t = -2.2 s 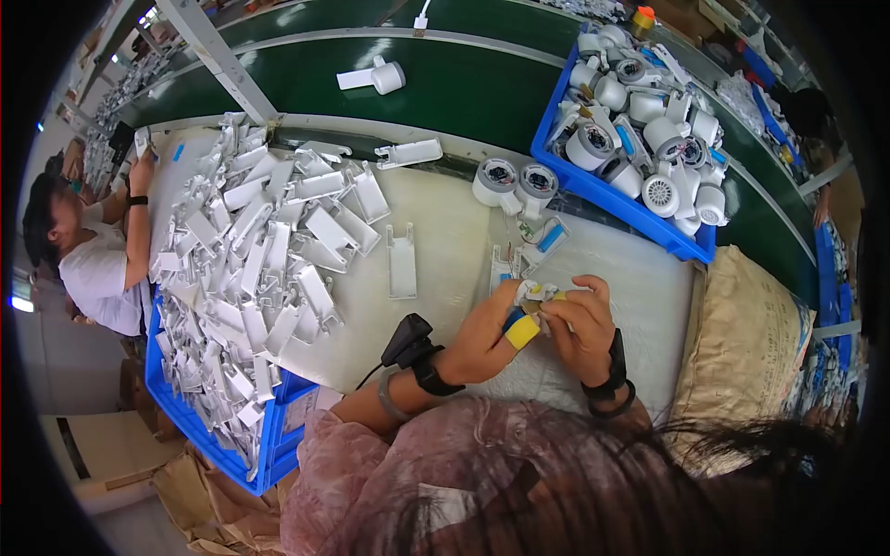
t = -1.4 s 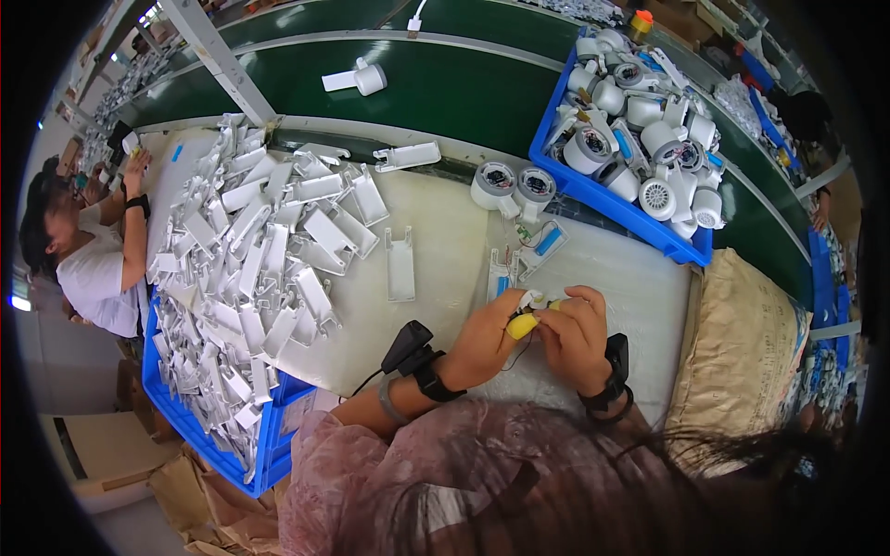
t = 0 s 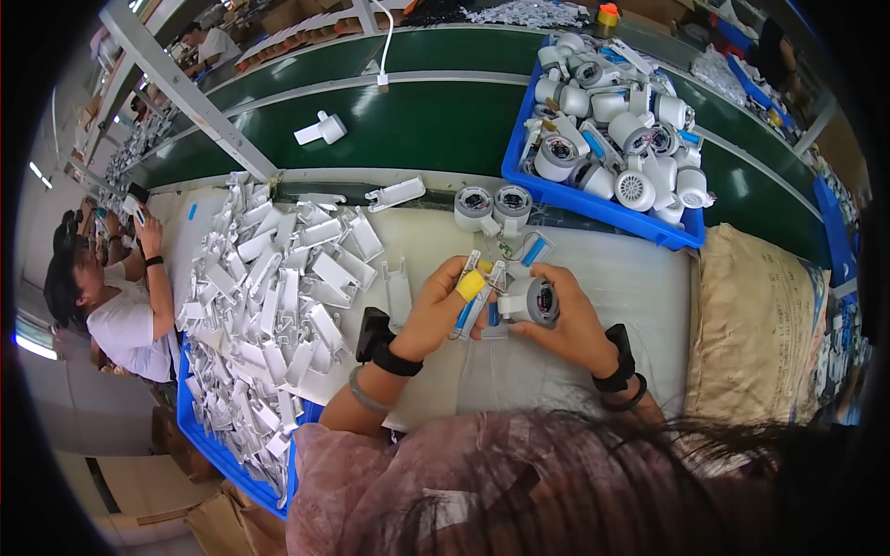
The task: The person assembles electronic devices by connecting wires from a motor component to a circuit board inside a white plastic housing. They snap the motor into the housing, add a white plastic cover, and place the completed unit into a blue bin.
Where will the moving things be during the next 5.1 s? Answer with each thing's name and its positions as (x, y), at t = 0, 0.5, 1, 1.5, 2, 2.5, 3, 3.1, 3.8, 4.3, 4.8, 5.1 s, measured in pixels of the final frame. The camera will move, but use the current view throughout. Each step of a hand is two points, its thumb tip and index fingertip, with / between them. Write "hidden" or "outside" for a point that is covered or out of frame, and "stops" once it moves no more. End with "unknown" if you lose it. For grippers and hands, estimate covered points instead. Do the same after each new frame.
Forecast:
white fan motor with wired handle housing: (517, 300) (412, 142) (306, 121) stops
white fan motor with wired handle housing: (474, 210) (474, 210) (482, 231) (500, 329) (508, 292) (511, 298) (517, 296) (516, 296) (515, 299) (511, 294) (424, 140) (411, 112)
white fan motor with wired handle housing: (512, 210) (512, 210) (512, 210) (512, 210) (512, 210) (512, 210) (512, 210) (512, 210) (512, 210) (512, 210) (512, 210) (523, 236)
left hand: (473, 274)/(487, 266) (376, 149)/(357, 131) (495, 302)/(490, 291) (500, 361)/(508, 322) (499, 290)/(493, 261) (510, 304)/(519, 283) (518, 328)/(527, 299) (516, 324)/(528, 295) (523, 324)/(529, 297) (509, 303)/(521, 290) (395, 134)/(384, 121) (497, 264)/(496, 247)
right hand: (520, 326)/(537, 263) (529, 306)/(531, 273) (535, 305)/(530, 275) (526, 343)/(525, 322) (537, 323)/(538, 314) (539, 312)/(539, 305) (541, 318)/(537, 308) (540, 317)/(537, 309) (537, 315)/(539, 309) (540, 311)/(537, 302) (539, 298)/(537, 290) (545, 293)/(558, 249)

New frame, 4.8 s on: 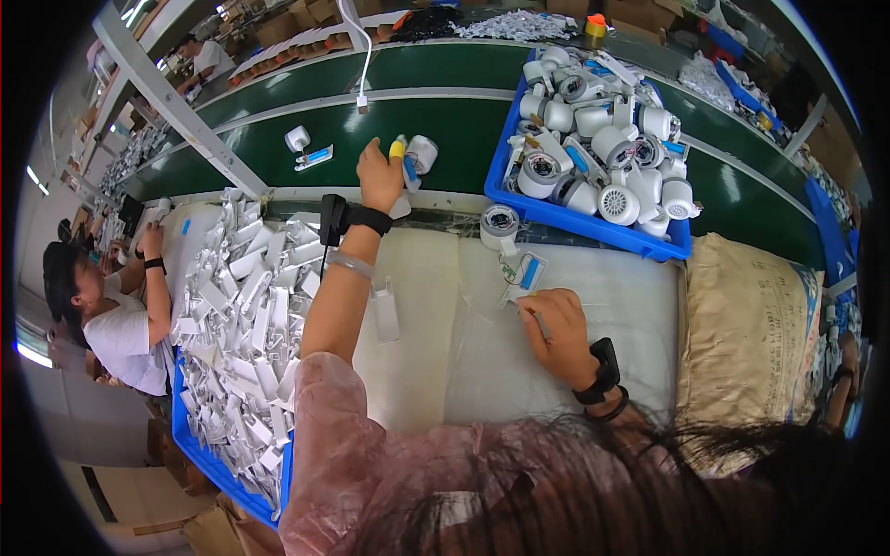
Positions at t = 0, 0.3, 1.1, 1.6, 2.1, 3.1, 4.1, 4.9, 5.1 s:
white fan motor with wired handle housing: (419, 157) (312, 139) stops
white fan motor with wired handle housing: (499, 229) (516, 252) (491, 321) (503, 325) (496, 316) (503, 315) stops
left hand: (392, 150)/(382, 137) (490, 279)/(489, 262) (493, 302)/(503, 332) (503, 312)/(516, 298) (504, 321)/(508, 302) (497, 340)/(516, 313) (512, 346)/(518, 311) (511, 338)/(519, 310) (506, 334)/(517, 320)
right hand: (529, 314)/(527, 306) (537, 309)/(549, 265) (521, 337)/(514, 317) (542, 332)/(537, 331) (536, 319)/(540, 312) (526, 332)/(524, 325) stops

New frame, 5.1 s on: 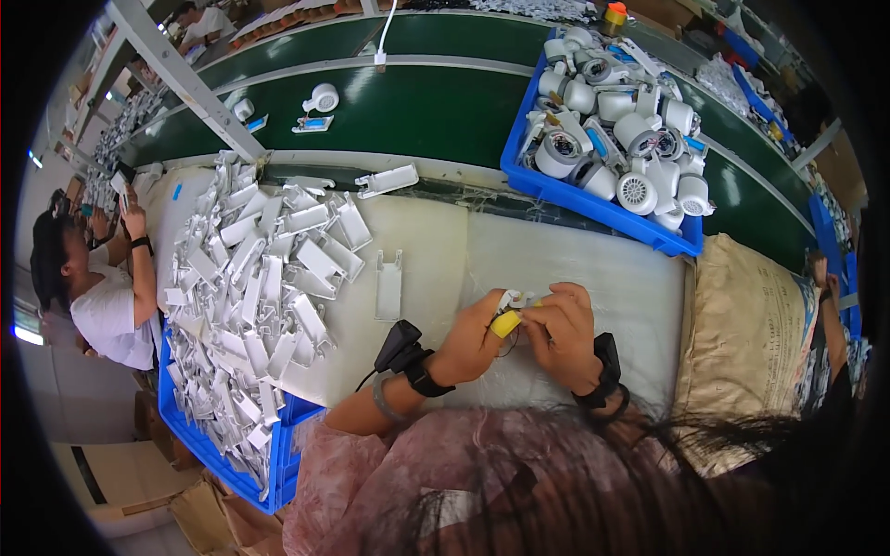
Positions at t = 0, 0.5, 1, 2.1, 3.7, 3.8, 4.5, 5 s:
white fan motor with wired handle housing: (515, 306) (494, 326) (507, 308) (331, 95) stops
white fan motor with wired handle housing: hidden hidden hidden (545, 119) (542, 277) stops
left hand: (508, 318)/(519, 304) (511, 323)/(528, 308) (508, 312)/(522, 303) (536, 126)/(545, 105) (488, 273)/(492, 264) (488, 273)/(491, 263) (490, 276)/(494, 260) (494, 286)/(498, 269)
right hand: (524, 317)/(525, 313) (528, 323)/(526, 318) (523, 319)/(524, 310) (576, 271)/(592, 240) (584, 262)/(561, 248) stops

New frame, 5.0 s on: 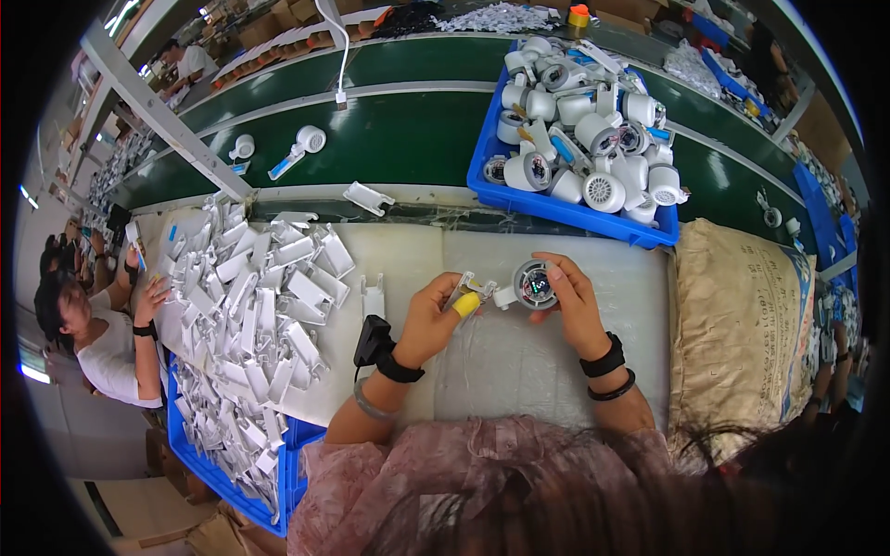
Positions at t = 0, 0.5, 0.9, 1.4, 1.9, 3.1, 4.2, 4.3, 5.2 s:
white fan motor with wired handle housing: (517, 288) (517, 289) (519, 291) (519, 291) (520, 292) (323, 142) stops
white fan motor with wired handle housing: (527, 171) (527, 171) (527, 171) (527, 171) (527, 171) (531, 169) (532, 332) (530, 333) (492, 306)
left hand: (471, 300)/(474, 284) (470, 294)/(474, 281) (472, 296)/(475, 283) (472, 297)/(475, 284) (473, 299)/(477, 287) (530, 187)/(515, 148) (500, 315)/(510, 288) (491, 304)/(500, 288) (490, 322)/(499, 297)

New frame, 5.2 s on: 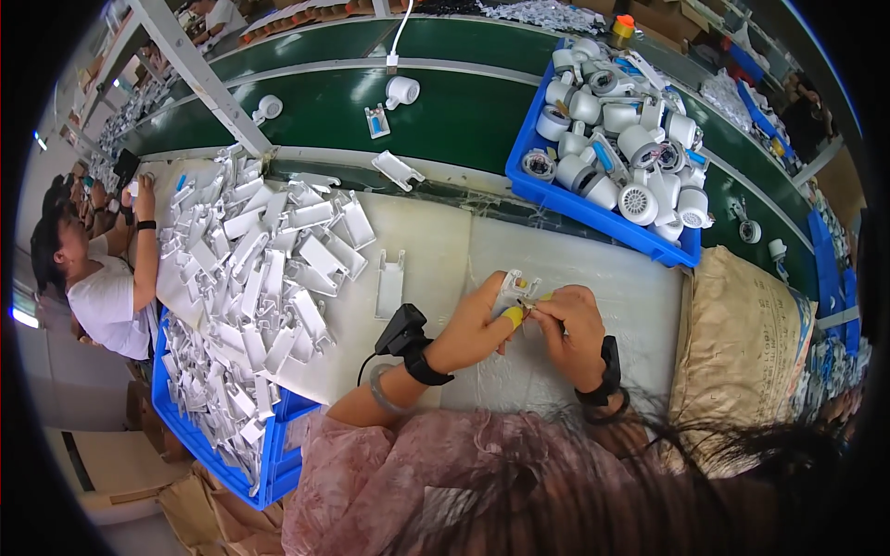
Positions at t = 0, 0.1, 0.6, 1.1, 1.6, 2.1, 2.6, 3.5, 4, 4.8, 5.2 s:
white fan motor with wired handle housing: (519, 299) (519, 299) (523, 302) (526, 303) (531, 294) (550, 279) (558, 279) stops
left hand: (512, 315)/(525, 290) (514, 319)/(525, 292) (518, 329)/(526, 299) (518, 323)/(529, 300) (504, 291)/(521, 288) (497, 285)/(501, 282) (495, 289)/(499, 285) stops
right hand: (538, 313)/(540, 306) (536, 317)/(536, 311) (535, 318)/(536, 311) (535, 319)/(539, 311) (533, 311)/(548, 270) (539, 300)/(565, 253) (540, 301)/(573, 255) (543, 300)/(558, 261) stops

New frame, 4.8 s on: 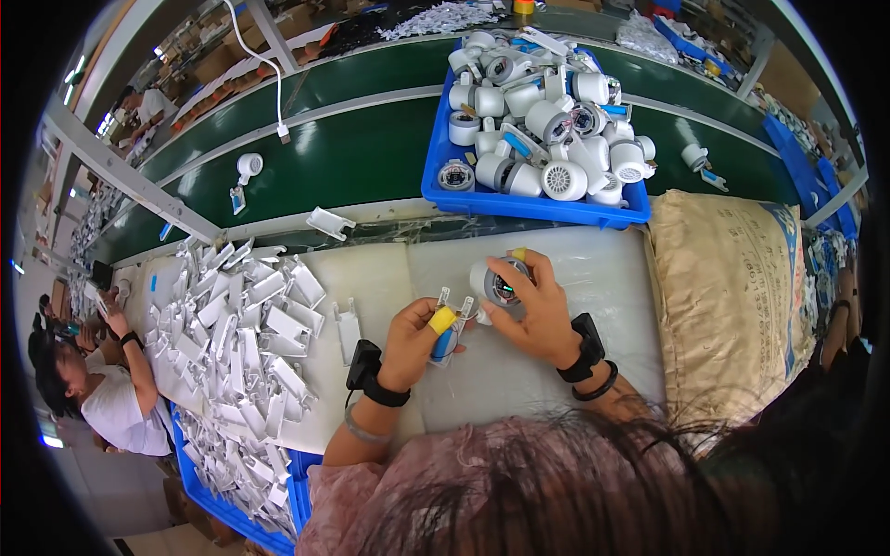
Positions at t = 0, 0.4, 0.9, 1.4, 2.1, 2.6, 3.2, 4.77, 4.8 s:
white fan motor with wired handle housing: (492, 284) (493, 283) (493, 283) (493, 283) (450, 294) (360, 155) (320, 156) stops
white fan motor with wired handle housing: (695, 157) (695, 157) (695, 157) (695, 157) (695, 157) (678, 154) (649, 140) (717, 123) (715, 131)
left hand: (447, 313)/(455, 307) (447, 311)/(454, 309) (447, 313)/(456, 307) (447, 313)/(453, 308) (420, 258)/(438, 260) (345, 143)/(351, 147) (355, 223)/(352, 202) (494, 280)/(481, 234) (506, 277)/(487, 225)
right hand: (490, 306)/(494, 264) (492, 307)/(494, 263) (492, 305)/(494, 262) (492, 304)/(495, 263) (488, 281)/(498, 248) (651, 157)/(649, 134) (637, 161)/(629, 125) (675, 120)/(663, 90) (670, 129)/(655, 94)

